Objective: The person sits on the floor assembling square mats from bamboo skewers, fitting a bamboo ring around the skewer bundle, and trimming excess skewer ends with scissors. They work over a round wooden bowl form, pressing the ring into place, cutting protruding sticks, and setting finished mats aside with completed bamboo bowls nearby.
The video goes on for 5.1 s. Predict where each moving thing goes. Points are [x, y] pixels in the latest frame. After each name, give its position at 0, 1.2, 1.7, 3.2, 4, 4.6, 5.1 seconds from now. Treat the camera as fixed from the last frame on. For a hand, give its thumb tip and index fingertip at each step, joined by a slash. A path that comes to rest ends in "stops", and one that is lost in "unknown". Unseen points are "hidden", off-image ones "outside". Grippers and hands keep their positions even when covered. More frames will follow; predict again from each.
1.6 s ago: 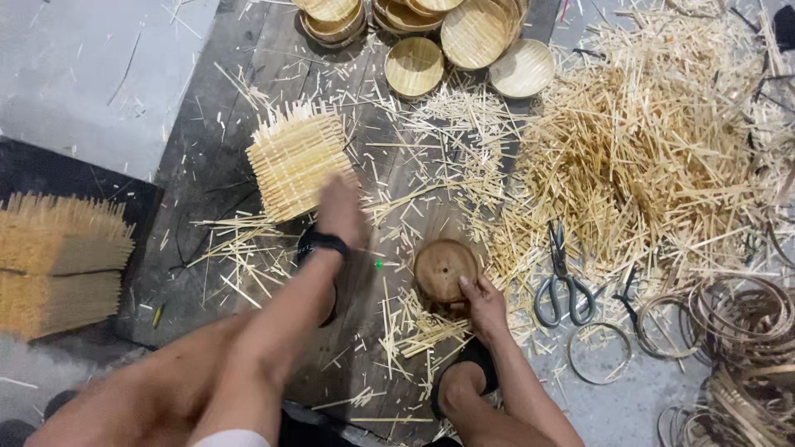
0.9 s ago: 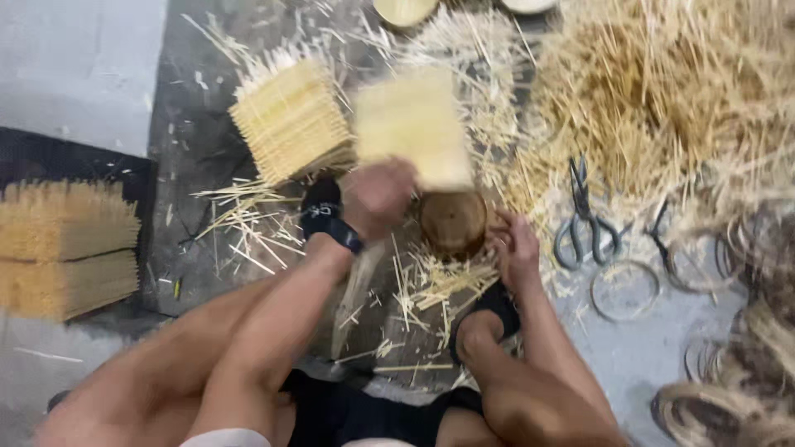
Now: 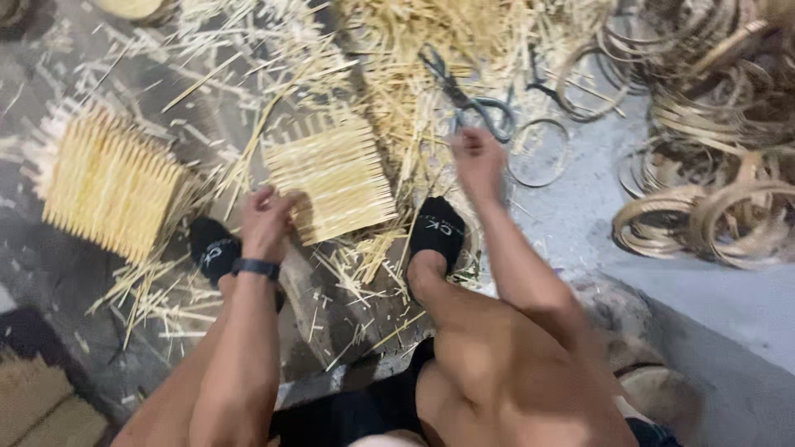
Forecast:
square woven bamboo mat: [329, 180] [330, 198] [330, 198] [330, 198] [330, 198] [332, 182] [334, 180]
thin bamboo ring: [538, 151] [351, 208] hidden [347, 171] [347, 178] stops
left hand: [294, 195]/[277, 186] [248, 116]/[282, 171] [212, 141]/[211, 176] [305, 186]/[297, 176] [308, 186]/[301, 183] [337, 142]/[335, 136] [328, 135]/[326, 141]
right hand: [450, 133]/[459, 124] [268, 164]/[278, 153] [292, 122]/[281, 151] [377, 156]/[380, 149] [371, 155]/[375, 147] [352, 207]/[355, 225] [363, 160]/[373, 160]

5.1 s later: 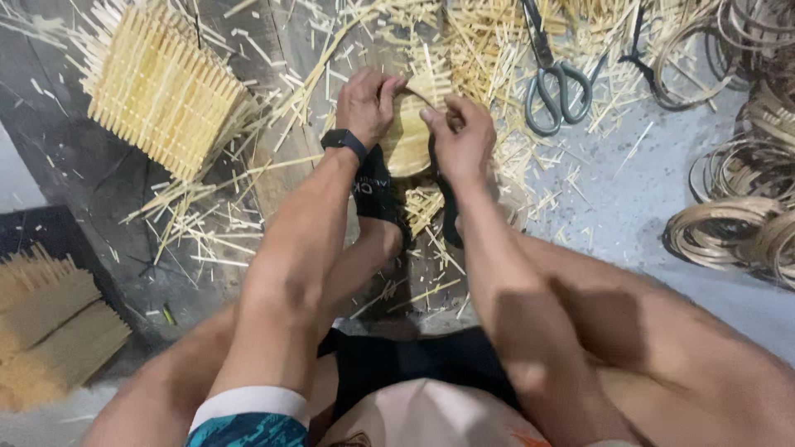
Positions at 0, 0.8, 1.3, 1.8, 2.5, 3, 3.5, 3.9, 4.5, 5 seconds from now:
square woven bamboo mat: [409, 124] [413, 110] [410, 107] [431, 98] [414, 113] [419, 115] [416, 115] [415, 114] [411, 116] [409, 122]
thin bamboo ring: [405, 130] [409, 113] [403, 124] [419, 118] [407, 126] [414, 119] [412, 121] [408, 123] [406, 125] [403, 132]
large metal scissors: [548, 65] [548, 65] [543, 66] [542, 92] [484, 135] [496, 129] [487, 113] [491, 107] [480, 110] [487, 111]
left hand: [398, 76]/[394, 82] [405, 91]/[394, 71] [411, 157]/[378, 126] [431, 150]/[420, 79] [411, 148]/[412, 104] [427, 140]/[391, 92] [413, 149]/[416, 93] [438, 135]/[400, 99] [423, 154]/[421, 103] [427, 159]/[405, 106]
right hand: [429, 110]/[439, 112] [556, 10]/[557, 35] [541, 117]/[569, 92] [527, 146]/[531, 127] [469, 168]/[482, 185] [511, 151]/[526, 143] [506, 139]/[531, 118] [503, 128]/[526, 105] [500, 124]/[511, 105] [502, 121]/[510, 104]

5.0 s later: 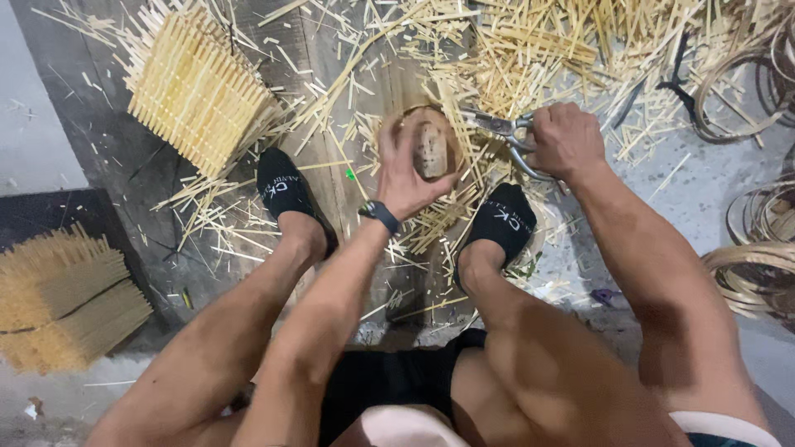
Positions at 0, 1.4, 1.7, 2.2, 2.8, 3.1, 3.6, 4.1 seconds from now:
square woven bamboo mat: [424, 140] [431, 139] [427, 139] [427, 142] [440, 161] [434, 144] [440, 132] hidden
thin bamboo ring: [421, 145] [430, 142] [427, 140] [427, 142] [440, 160] [434, 144] [440, 132] hidden
large metal scissors: [509, 129] [490, 122] [498, 121] [584, 96] stops
round wooden bowl form: [426, 148] [430, 142] [429, 141] [424, 144] [438, 159] [432, 142] [452, 152] [455, 135]
left hand: [444, 174]/[425, 121] [444, 170]/[448, 140] [432, 177]/[445, 153] [393, 109]/[388, 108] [418, 117]/[417, 115] [407, 173]/[412, 164] [430, 148]/[419, 136] [442, 112]/[444, 100]
right hand: [525, 140]/[536, 123] [506, 144]/[529, 115] [512, 142]/[545, 124] [563, 126]/[615, 109] [473, 137]/[470, 140] [460, 160]/[462, 167] [465, 157]/[458, 160] [459, 140]/[451, 152]

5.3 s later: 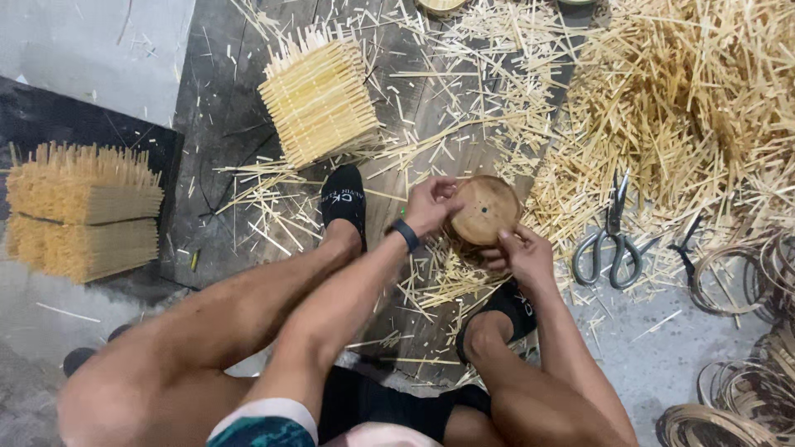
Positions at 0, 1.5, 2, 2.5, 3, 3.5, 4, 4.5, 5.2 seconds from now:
square woven bamboo mat: [319, 102] [480, 206] [476, 202] [485, 201] stops
thin bamboo ring: hidden hidden hidden [649, 303] [605, 289] [531, 230] [473, 184] [477, 218] [477, 206]
thin bamboo ring: hidden hidden hidden [652, 299] [636, 306] [619, 312] stops
left hand: [465, 200]/[456, 178] [434, 203]/[429, 195] [403, 184]/[397, 170] [380, 156]/[369, 139] [579, 249]/[584, 239] [449, 145]/[458, 203] [420, 128]/[428, 147] [466, 156]/[439, 173] [442, 193]/[440, 185]
right hand: [499, 231]/[496, 224] [495, 219]/[516, 216] [639, 243]/[650, 246] [617, 313]/[620, 304] [613, 265]/[635, 245] [428, 230]/[451, 209] [555, 178]/[523, 180] [527, 182]/[523, 216] [513, 216]/[521, 211]

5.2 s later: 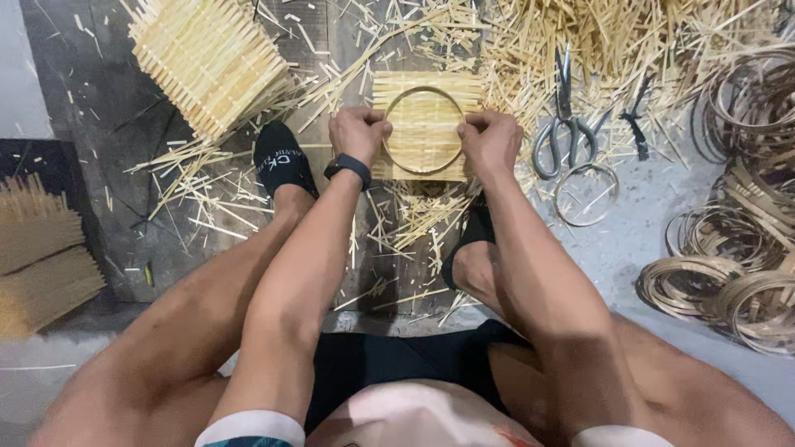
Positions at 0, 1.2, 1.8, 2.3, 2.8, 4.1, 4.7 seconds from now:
square woven bamboo mat: [425, 125] [425, 125] [436, 123] [430, 127] [431, 135] [446, 109] [443, 114]
large metal scissors: [564, 118] [564, 118] [564, 118] [564, 118] [564, 118] [504, 137] [511, 135]
round wooden bowl form: hidden hidden hidden hidden [421, 137] [443, 131] [434, 131]
left hand: [385, 126]/[380, 117] [390, 117]/[384, 110] [436, 78]/[429, 86] [438, 82]/[431, 87] [418, 180]/[418, 165] [438, 160]/[445, 113] [449, 164]/[442, 122]
right hand: [463, 129]/[470, 121] [461, 123]/[467, 116] [424, 161]/[423, 178] [457, 105]/[463, 114] [576, 149]/[590, 140] [510, 163]/[538, 150] [517, 154]/[533, 137]

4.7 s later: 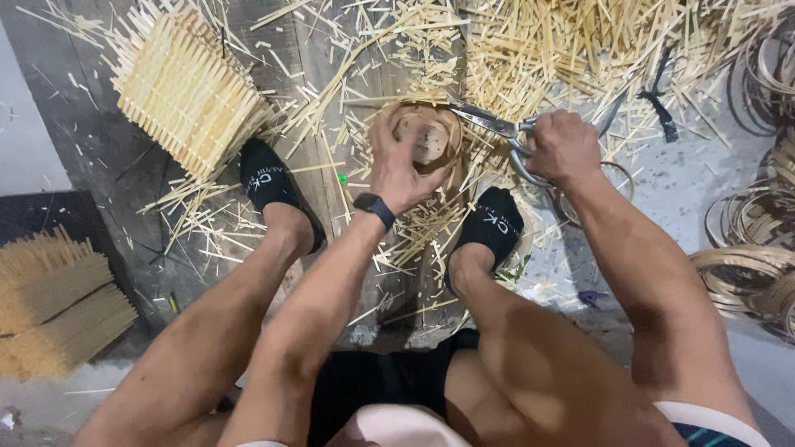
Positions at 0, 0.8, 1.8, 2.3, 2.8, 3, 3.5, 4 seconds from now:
square woven bamboo mat: [421, 130] [420, 127] [425, 133] [420, 137] [420, 137] [420, 139] [433, 159] [425, 169]
thin bamboo ring: [420, 138] [421, 133] [424, 136] [420, 139] [420, 138] [420, 140] [433, 158] [425, 169]
large metal scissors: [512, 130] [511, 127] [493, 128] [501, 128] [512, 125] [550, 110] [543, 110] [543, 110]
round wooden bowl form: [424, 139] [424, 136] [424, 138] [422, 140] [422, 141] [420, 144] [435, 167] [426, 169]
left hand: [445, 171]/[431, 130] [430, 164]/[427, 114] [443, 165]/[445, 122] [439, 169]/[436, 116] [431, 167]/[398, 107] [396, 119]/[373, 104] [416, 124]/[414, 118] [396, 175]/[408, 175]
right hand: [522, 149]/[539, 129] [520, 144]/[544, 123] [519, 150]/[535, 132] [521, 148]/[538, 146] [525, 139]/[540, 136] [532, 132]/[576, 115] [464, 144]/[465, 147] [457, 173]/[459, 178]

